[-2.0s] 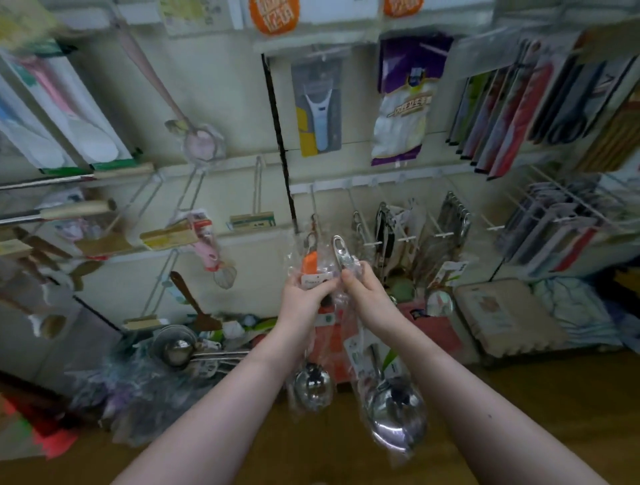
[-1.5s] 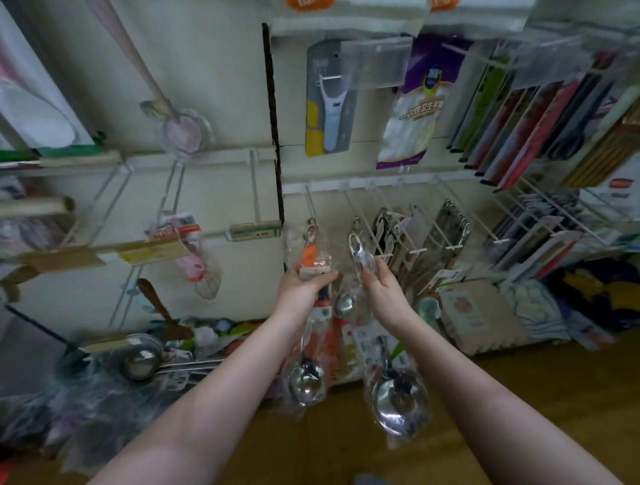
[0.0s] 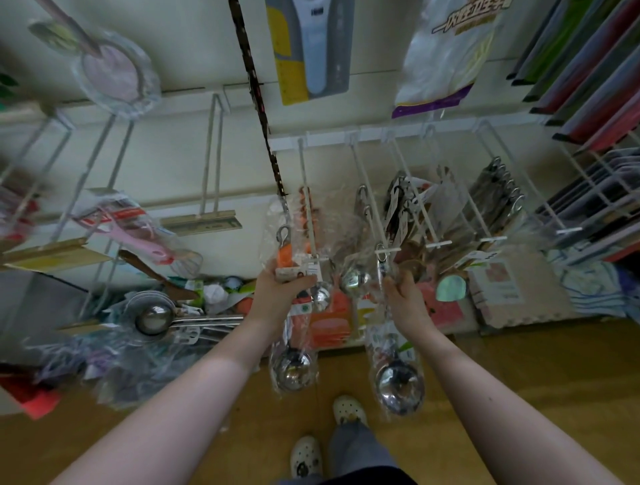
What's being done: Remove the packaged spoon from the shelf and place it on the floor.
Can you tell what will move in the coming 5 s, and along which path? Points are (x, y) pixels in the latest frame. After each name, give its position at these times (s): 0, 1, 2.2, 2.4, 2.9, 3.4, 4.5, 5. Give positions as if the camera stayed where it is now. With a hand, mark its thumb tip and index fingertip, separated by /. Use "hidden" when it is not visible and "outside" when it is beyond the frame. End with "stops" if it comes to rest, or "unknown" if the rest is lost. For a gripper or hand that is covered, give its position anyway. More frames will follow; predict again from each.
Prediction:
orange-handled ladle in plastic wrap: (292, 312) (290, 305) (291, 303) (291, 302) (291, 301) (293, 300) (313, 303) (306, 290)
large steel ladle in plastic wrap: (391, 338) (389, 314) (383, 304) (382, 302) (380, 301) (384, 301) (379, 284) (371, 266)
left hand: (314, 278)/(307, 263) (313, 275)/(303, 264) (312, 275)/(302, 263) (313, 273)/(303, 267) (313, 273)/(303, 266) (313, 274)/(302, 263) (336, 287)/(325, 293) (328, 271)/(312, 285)
right hand: (385, 275)/(384, 280) (386, 271)/(382, 262) (383, 268)/(376, 257) (382, 269)/(374, 254) (382, 269)/(378, 259) (386, 269)/(384, 252) (378, 248)/(377, 238) unknown

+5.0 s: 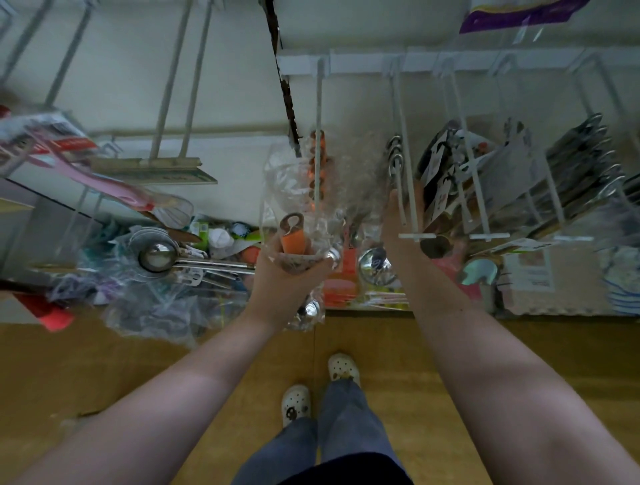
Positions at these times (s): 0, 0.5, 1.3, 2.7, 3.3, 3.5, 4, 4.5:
orange-handled ladle in plastic wrap: (300, 272) (288, 290) (233, 381) (263, 321) (275, 319) (281, 316) (308, 293) (317, 256)
large steel ladle in plastic wrap: (391, 240) (386, 216) stops
left hand: (331, 254)/(310, 264) (324, 266)/(309, 261) (312, 339)/(311, 289) (275, 260)/(280, 258) (287, 264)/(291, 261) (291, 261)/(294, 257) (301, 240)/(306, 246) (316, 227)/(304, 225)

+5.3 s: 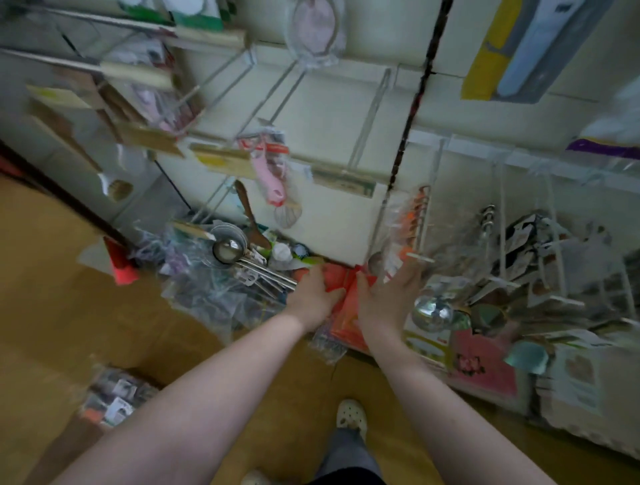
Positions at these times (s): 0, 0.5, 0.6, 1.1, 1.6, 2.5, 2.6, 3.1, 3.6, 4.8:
orange-handled ladle in plastic wrap: (100, 418) (100, 418) (100, 418) (100, 418) (100, 418) (115, 428) (114, 427) (111, 425) (93, 434) outside
large steel ladle in plastic wrap: (120, 410) (120, 410) (120, 410) (120, 410) (120, 410) (120, 410) (120, 410) (113, 422) (97, 425) outside
left hand: (348, 287)/(329, 271) (66, 367)/(53, 358) (5, 399)/outside outside outside (95, 411)/(95, 422) (94, 409)/(98, 417) (91, 400)/(100, 407) (72, 412)/(79, 416) outside
right hand: (361, 268)/(411, 257) (87, 355)/(107, 324) (32, 375)/(53, 344) outside (25, 389)/(37, 382) (108, 401)/(114, 387) (107, 403)/(114, 390) (105, 404)/(107, 401) (88, 407)/(90, 401) outside

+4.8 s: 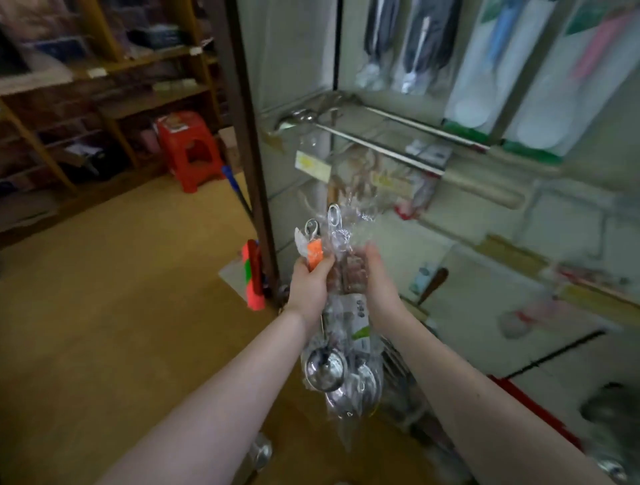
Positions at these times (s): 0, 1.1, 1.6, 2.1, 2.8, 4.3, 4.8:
orange-handled ladle in plastic wrap: (320, 310) outside outside outside outside outside outside
large steel ladle in plastic wrap: (350, 320) outside outside hidden outside outside outside
left hand: (334, 253)/(331, 253) outside outside unknown
right hand: (362, 232)/(341, 249) outside unknown

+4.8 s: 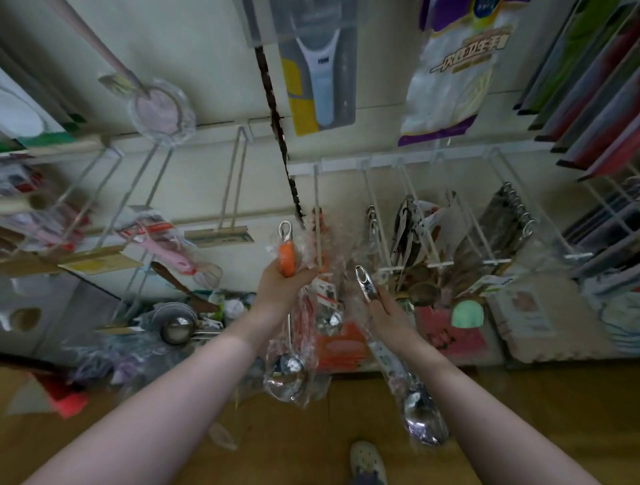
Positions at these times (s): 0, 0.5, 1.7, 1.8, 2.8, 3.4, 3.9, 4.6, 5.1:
orange-handled ladle in plastic wrap: (288, 318) (291, 309) (284, 300) (283, 300) (283, 304) (249, 372) (205, 425) (227, 404) (273, 347)
large steel ladle in plastic wrap: (392, 358) (404, 352) (370, 292) (369, 287) (373, 275) stops
left hand: (316, 265)/(307, 265) (302, 256)/(299, 265) (298, 251)/(293, 262) (298, 252)/(292, 262) (303, 254)/(299, 257) (284, 315)/(288, 291) (211, 342)/(260, 336) (228, 315)/(227, 322) (247, 292)/(244, 292)
right hand: (369, 296)/(366, 279) (391, 292)/(391, 275) (376, 277)/(379, 267) (372, 268)/(375, 250) (382, 273)/(381, 257) (350, 308)/(344, 308) (195, 352)/(210, 320) (229, 330)/(231, 318) (276, 294)/(288, 278)

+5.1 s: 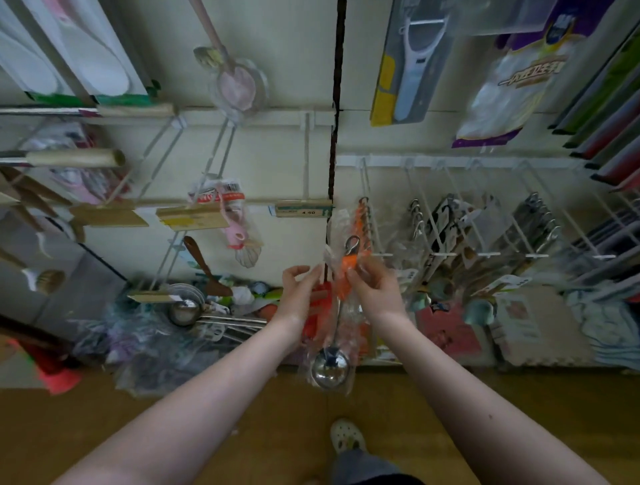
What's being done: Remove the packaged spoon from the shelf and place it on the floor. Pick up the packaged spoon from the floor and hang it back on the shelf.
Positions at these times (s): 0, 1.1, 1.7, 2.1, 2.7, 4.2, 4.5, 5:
orange-handled ladle in plastic wrap: (340, 315) (373, 328) (368, 298) (366, 287) (363, 272) hidden hidden hidden
left hand: (319, 262)/(310, 264) (333, 280)/(329, 281) (355, 255)/(356, 253) (356, 252)/(356, 246) (353, 260)/(354, 254) outside outside outside
right hand: (349, 265)/(353, 255) (371, 279)/(370, 280) (371, 259)/(381, 255) unknown

